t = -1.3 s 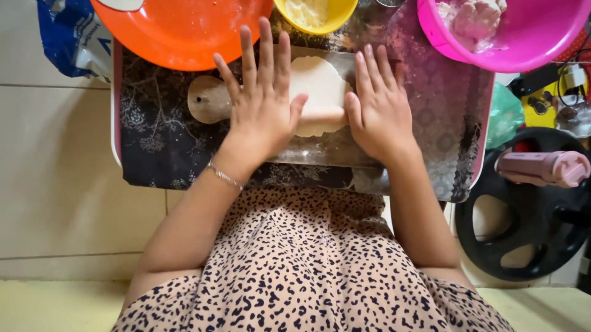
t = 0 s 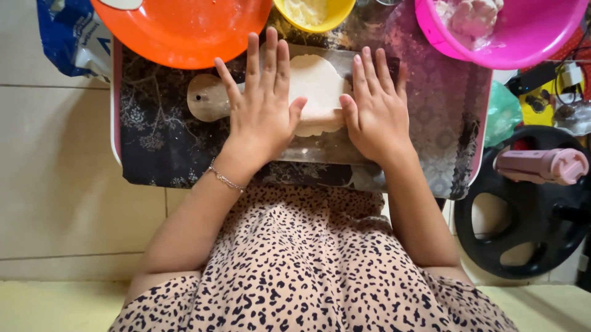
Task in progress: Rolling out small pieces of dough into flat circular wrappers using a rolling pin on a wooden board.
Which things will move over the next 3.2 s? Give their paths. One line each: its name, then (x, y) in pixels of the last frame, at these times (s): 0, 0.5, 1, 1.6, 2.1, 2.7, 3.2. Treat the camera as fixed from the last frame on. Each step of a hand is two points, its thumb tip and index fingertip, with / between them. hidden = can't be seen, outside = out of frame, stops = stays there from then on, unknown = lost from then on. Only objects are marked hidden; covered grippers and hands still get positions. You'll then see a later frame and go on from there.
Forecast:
wooden rolling pin: (319, 118) (319, 129) (320, 120) (317, 131) (313, 89) (312, 72) (313, 77)
left hand: (305, 95)/(282, 40) (301, 125)/(288, 77) (305, 104)/(284, 51) (299, 134)/(263, 81) (289, 71)/(253, 11) (292, 99)/(278, 46) (298, 115)/(281, 64)
right hand: (345, 94)/(359, 58) (341, 127)/(360, 86) (343, 103)/(362, 62) (353, 123)/(373, 85) (334, 119)/(350, 75) (332, 87)/(347, 37) (336, 104)/(346, 55)

